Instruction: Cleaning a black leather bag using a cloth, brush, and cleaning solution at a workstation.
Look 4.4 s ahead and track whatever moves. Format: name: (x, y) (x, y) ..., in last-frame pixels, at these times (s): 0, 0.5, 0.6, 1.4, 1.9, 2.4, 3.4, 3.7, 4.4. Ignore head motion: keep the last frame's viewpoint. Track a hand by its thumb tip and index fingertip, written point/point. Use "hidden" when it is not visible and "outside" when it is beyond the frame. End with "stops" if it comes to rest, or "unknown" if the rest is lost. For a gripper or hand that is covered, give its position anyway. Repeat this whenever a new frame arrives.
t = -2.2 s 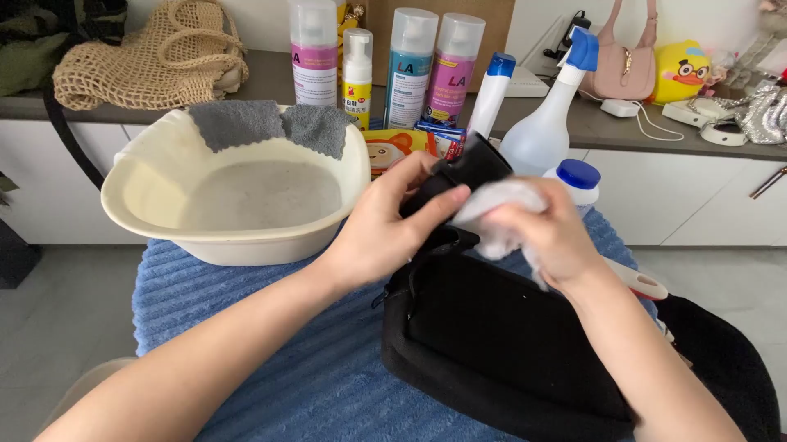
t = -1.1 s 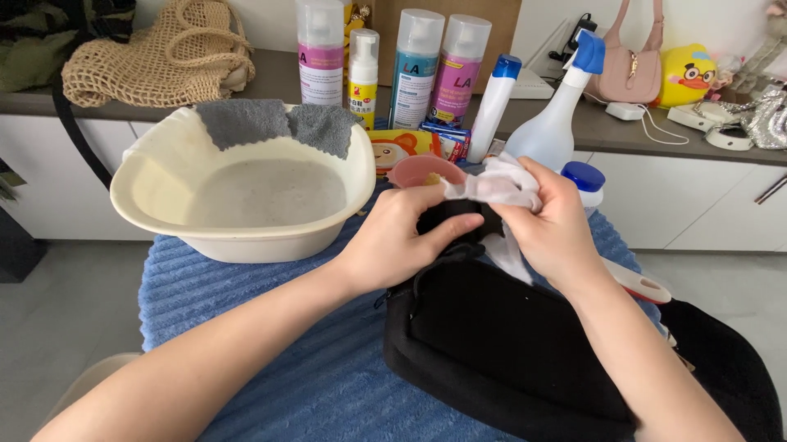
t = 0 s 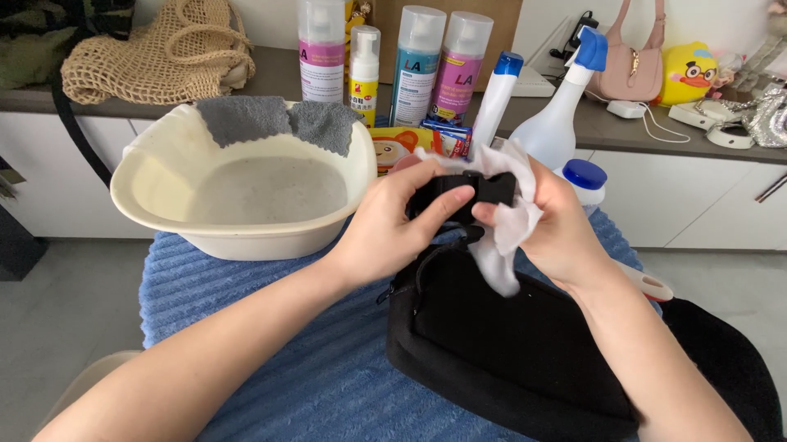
black belt bag with strap: (509, 339) (513, 345) (515, 347) (506, 349) (447, 337) (428, 326) (442, 333) (440, 325) (450, 325)
white wet wipe: (510, 215) (544, 182) (565, 189) (651, 293) (639, 199) (560, 111) (477, 130) (455, 196) (464, 180)
left hand: (472, 181)/(456, 197) (463, 184)/(461, 179) (454, 196)/(456, 190) (455, 294)/(466, 252) (360, 311)/(366, 279) (396, 310)/(357, 255) (474, 186)/(468, 200) (444, 165)/(443, 176) (456, 189)/(443, 199)
right hand: (467, 205)/(476, 179) (521, 151)/(536, 148) (570, 145)/(568, 169) (627, 314)/(652, 324) (617, 225)/(609, 210) (540, 138)/(563, 139) (463, 148)/(484, 149) (467, 169)/(476, 202) (468, 171)/(455, 149)

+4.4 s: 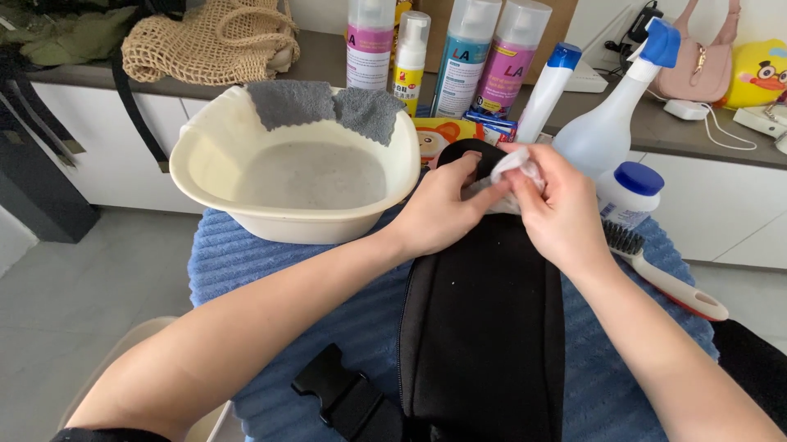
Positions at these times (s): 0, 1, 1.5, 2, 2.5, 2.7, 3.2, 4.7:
black belt bag with strap: (483, 322) (484, 322) (485, 324) (486, 328) (486, 326) (486, 325) (485, 326) (494, 342)
white wet wipe: (510, 176) (521, 172) (570, 160) (526, 187) (517, 172) (519, 172) (516, 168) (509, 184)
left hand: (502, 184)/(485, 194) (496, 180)/(476, 190) (500, 162)/(475, 180) (494, 158)/(487, 177) (508, 176)/(491, 178) (505, 178)/(493, 173) (497, 168)/(491, 163) (540, 260)/(505, 186)
right hand: (515, 166)/(503, 143) (522, 152)/(525, 190) (580, 138)/(602, 148) (551, 164)/(540, 174) (492, 195)/(512, 168) (493, 195)/(512, 168) (496, 182)/(510, 169) (497, 210)/(511, 157)

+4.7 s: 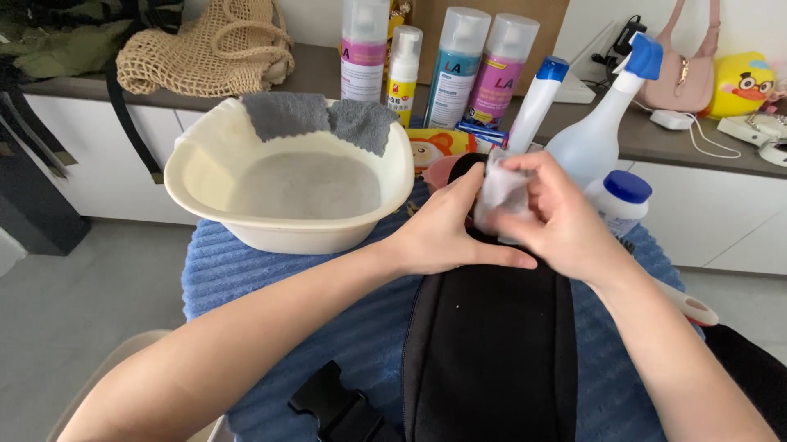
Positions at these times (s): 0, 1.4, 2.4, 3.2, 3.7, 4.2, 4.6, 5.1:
white wet wipe: (500, 193) (541, 215) (543, 210) (547, 232) (539, 250) (541, 252) (536, 248) (535, 221)
left hand: (533, 268)/(497, 194) (531, 268)/(497, 196) (526, 259)/(506, 202) (523, 253)/(522, 219) (512, 253)/(514, 220) (510, 231)/(483, 247) (507, 222)/(475, 235) (513, 218)/(487, 218)
right hand: (489, 218)/(502, 166) (487, 221)/(489, 182) (483, 227)/(505, 207) (549, 216)/(541, 214) (541, 235)/(543, 238) (532, 233)/(495, 230) (541, 239)/(539, 238) (530, 216)/(532, 216)

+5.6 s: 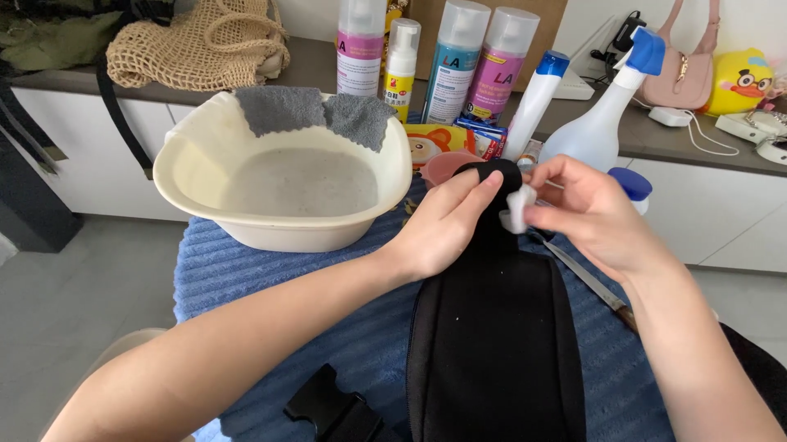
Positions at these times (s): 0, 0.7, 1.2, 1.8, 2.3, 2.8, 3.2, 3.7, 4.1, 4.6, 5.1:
black belt bag with strap: (496, 354) (512, 351) (507, 351) (497, 351) (496, 354) (498, 355) (497, 350) (500, 352) stops
white wet wipe: (519, 209) (544, 192) (552, 192) (546, 179) (503, 246) (507, 293) (510, 200) (484, 215) (512, 204) (504, 225) (513, 207)
left hand: (499, 173)/(469, 208) (545, 239)/(522, 175) (524, 248)/(510, 220) (507, 173)/(493, 193) (506, 171)/(538, 166) (491, 228)/(480, 206) (497, 161)/(527, 191) (491, 145)/(514, 190) (501, 160)/(524, 182) (502, 160)/(508, 206) (514, 176)/(531, 198)
right hand: (524, 214)/(534, 193) (516, 198)/(519, 185) (544, 177)/(560, 162) (574, 173)/(571, 158) (533, 175)/(523, 180) (501, 299)/(501, 260) (542, 183)/(523, 175) (509, 197)/(497, 174) (509, 217)/(502, 191) (496, 234)/(528, 235) (524, 194)/(540, 204)

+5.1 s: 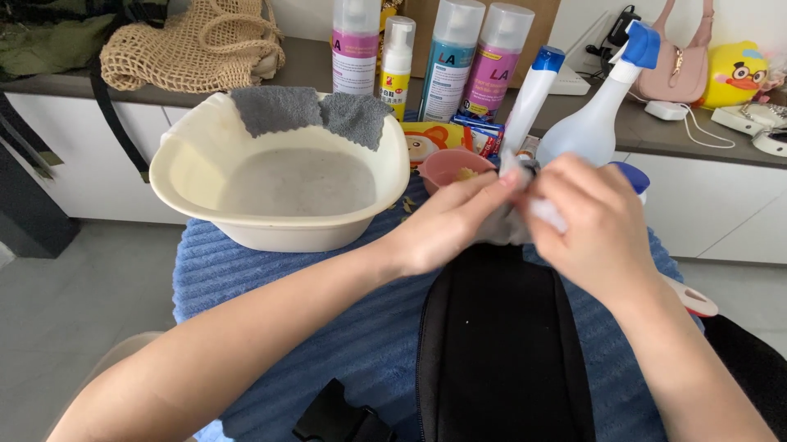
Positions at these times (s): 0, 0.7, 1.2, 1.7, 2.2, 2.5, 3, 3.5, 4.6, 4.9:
black belt bag with strap: (504, 356) (505, 359) (505, 358) (511, 361) (527, 365) (529, 364) (537, 361) (533, 370) stops
white wet wipe: (514, 206) (558, 195) (560, 231) (514, 231) (531, 232) (532, 225) (559, 225) (514, 275) (526, 234) (510, 219)
left hand: (515, 175)/(532, 197) (531, 200)/(536, 211) (499, 172)/(482, 205) (513, 186)/(489, 223) (552, 264)/(538, 209) (550, 264)/(510, 231) (502, 144)/(521, 175) (558, 211)/(546, 196) (537, 212)/(545, 195) (531, 184)/(488, 221)
right hand: (525, 192)/(541, 202) (570, 151)/(580, 189) (594, 144)/(555, 189) (512, 222)/(517, 193) (528, 226)/(537, 203) (541, 179)/(533, 203) (607, 165)/(611, 186) (529, 240)/(530, 234) (496, 242)/(559, 175) (508, 228)/(526, 216)

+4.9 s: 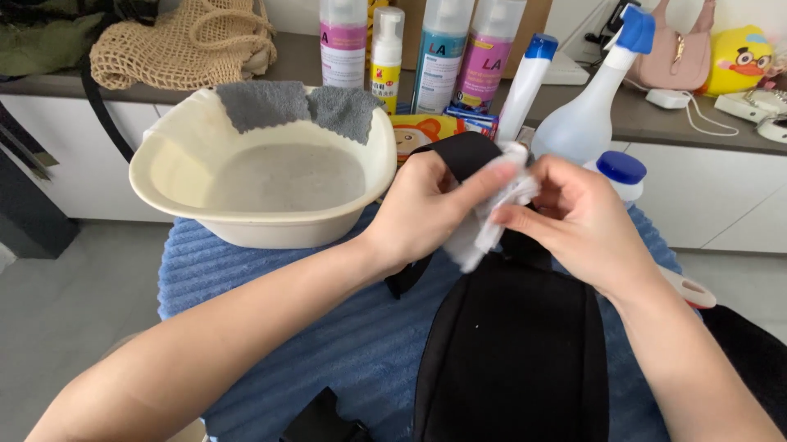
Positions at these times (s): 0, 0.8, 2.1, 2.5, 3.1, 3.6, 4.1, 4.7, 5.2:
white wet wipe: (492, 209) (486, 171) (490, 151) (511, 219) (551, 338) (513, 273) (518, 227) (514, 214) (517, 229)
left hand: (510, 172)/(468, 212) (486, 140)/(433, 178) (464, 118)/(425, 65) (511, 171)/(534, 163) (482, 135)/(531, 196) (506, 168)/(533, 206) (493, 152)/(534, 156) (512, 204)/(537, 175) (519, 217)/(529, 206)
right hand: (492, 218)/(510, 205) (476, 240)/(489, 231) (504, 256)/(510, 259) (518, 216)/(506, 174) (556, 339)/(590, 325) (514, 240)/(515, 255) (534, 227)/(531, 232) (502, 241)/(539, 202) (499, 259)/(516, 201)

